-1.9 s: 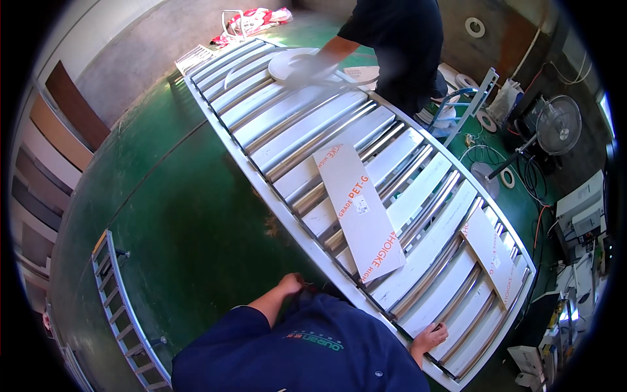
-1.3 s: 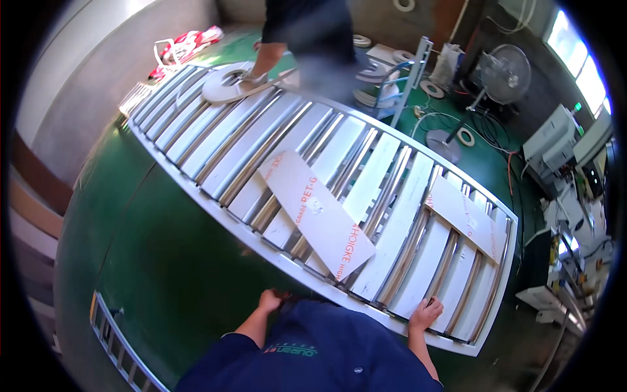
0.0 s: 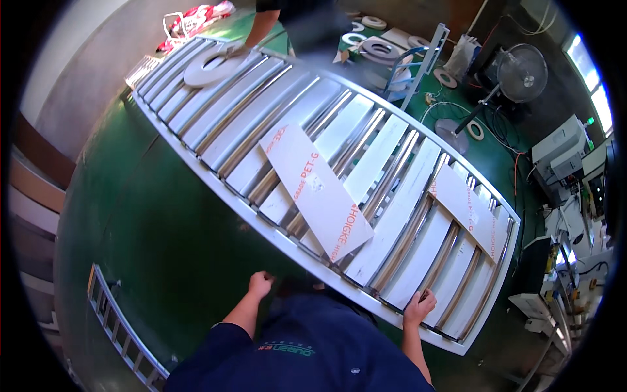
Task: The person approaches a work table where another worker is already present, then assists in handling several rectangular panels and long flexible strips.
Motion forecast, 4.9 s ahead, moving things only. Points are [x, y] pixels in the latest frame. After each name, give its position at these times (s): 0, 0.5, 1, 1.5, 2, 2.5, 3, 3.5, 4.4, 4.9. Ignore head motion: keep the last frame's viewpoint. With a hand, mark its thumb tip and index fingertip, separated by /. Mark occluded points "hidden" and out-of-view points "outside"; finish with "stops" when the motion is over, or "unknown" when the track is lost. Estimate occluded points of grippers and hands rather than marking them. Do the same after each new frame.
left hand: [272, 278]/[271, 277] [238, 320]/[235, 322] [182, 290]/[182, 293] [160, 272]/[161, 275] [123, 161]/[122, 165] [168, 87]/[166, 87] stops
right hand: [418, 294]/[427, 291] [345, 238]/[353, 226] [196, 219]/[198, 207] [180, 145]/[184, 139] [199, 125]/[209, 122] [192, 128]/[202, 125] unknown

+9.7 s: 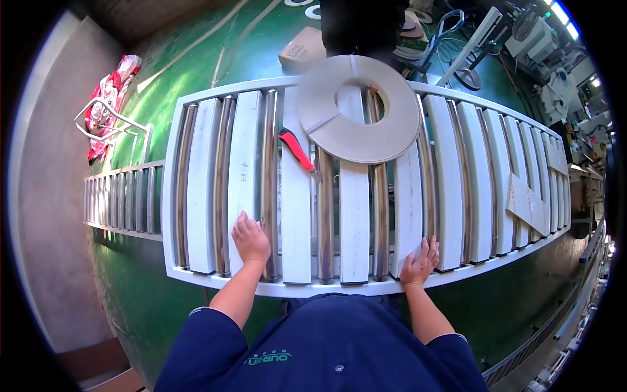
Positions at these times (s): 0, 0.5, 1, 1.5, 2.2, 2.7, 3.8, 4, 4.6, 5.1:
left hand: [259, 224]/[253, 224] [258, 225]/[251, 223] [258, 221]/[250, 218] [250, 216]/[242, 208] [293, 215]/[289, 219] [452, 290]/[447, 287] [498, 230]/[492, 232] [494, 234]/[489, 239] [504, 243]/[498, 247] [515, 238]/[511, 240]
right hand: [414, 254]/[426, 238] [411, 254]/[424, 240] [408, 252]/[422, 239] [408, 250]/[423, 239] [392, 348]/[404, 348] [428, 355]/[435, 355] [521, 273]/[526, 268] [531, 252]/[535, 245] [534, 232]/[537, 224] [533, 239]/[537, 232]

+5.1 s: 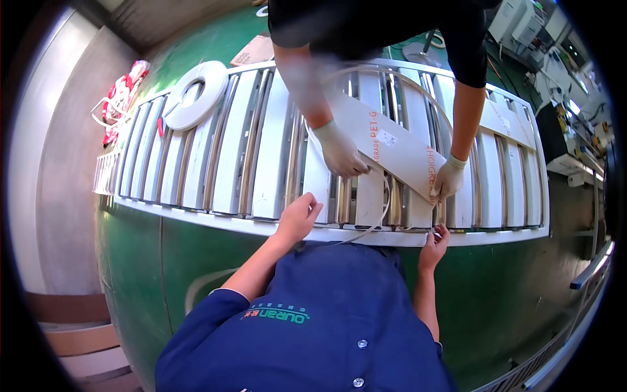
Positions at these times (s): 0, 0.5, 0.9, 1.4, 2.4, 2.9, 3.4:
long white edge-banding strip: [377, 169] [293, 176] [238, 138] [239, 72] [239, 72] [239, 72] hidden
left hand: [319, 205]/[312, 207] [312, 200]/[305, 198] [253, 202]/[259, 207] [321, 228]/[314, 239] [383, 246]/[377, 248] [374, 240]/[373, 243] [414, 273]/[409, 270]
right hand: [430, 232]/[440, 223] [412, 239]/[421, 229] [411, 244]/[419, 235] [412, 243]/[420, 234] [445, 251]/[452, 245] [432, 268]/[441, 263] [374, 349]/[374, 350]

